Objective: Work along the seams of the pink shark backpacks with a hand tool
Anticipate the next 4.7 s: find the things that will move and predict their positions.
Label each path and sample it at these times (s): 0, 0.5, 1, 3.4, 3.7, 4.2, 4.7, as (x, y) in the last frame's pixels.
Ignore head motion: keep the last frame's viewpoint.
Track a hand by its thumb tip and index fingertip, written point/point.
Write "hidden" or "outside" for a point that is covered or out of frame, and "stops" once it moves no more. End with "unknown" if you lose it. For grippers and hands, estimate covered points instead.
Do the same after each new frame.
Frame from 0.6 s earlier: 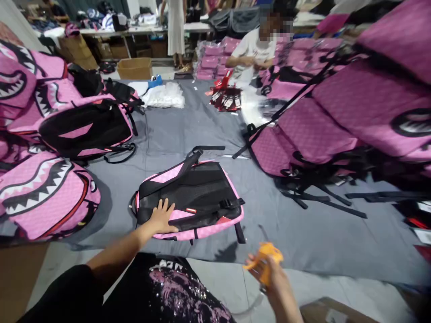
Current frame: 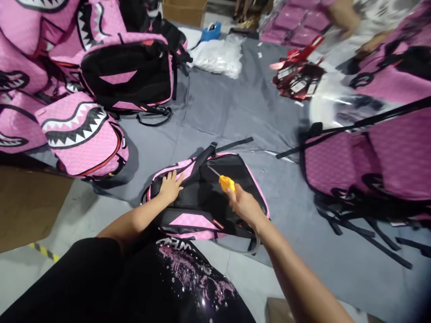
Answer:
pink shark backpack with black back and red lining: (205, 196) (198, 188) (203, 168) hidden (206, 171) stops
orange air blow gun: (227, 184) (238, 194) hidden (214, 241) (205, 226) (210, 225) (213, 241)
left hand: (181, 188)/(184, 175) (168, 180)/(169, 174) (156, 168)/(171, 175) unknown
right hand: (226, 189)/(227, 192) (238, 195)/(239, 201) unknown

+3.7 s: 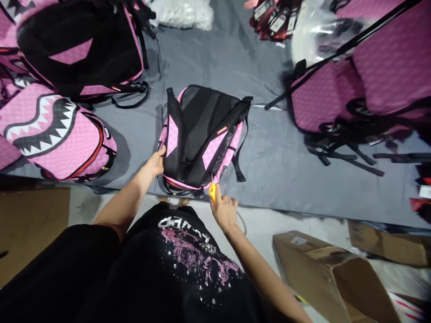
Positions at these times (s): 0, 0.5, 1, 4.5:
pink shark backpack with black back and red lining: (202, 139) (203, 137) (203, 136) (214, 150)
orange air blow gun: (213, 191) (218, 190) (223, 202) (252, 195)
left hand: (166, 146)/(175, 153) (162, 145)/(178, 148) (164, 144)/(182, 149) (222, 131)/(213, 139)
right hand: (212, 198)/(218, 186) (217, 196)/(223, 186) (220, 206)/(226, 197) (246, 198)/(249, 206)

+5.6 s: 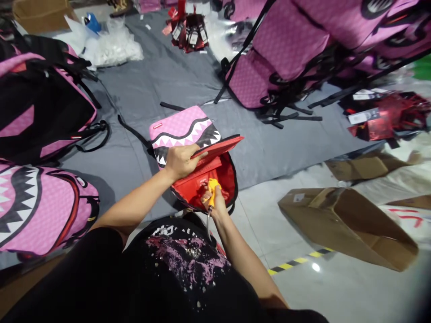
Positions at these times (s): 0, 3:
pink shark backpack with black back and red lining: (192, 157) (215, 116)
left hand: (207, 152)/(197, 156) (114, 186)/(91, 184)

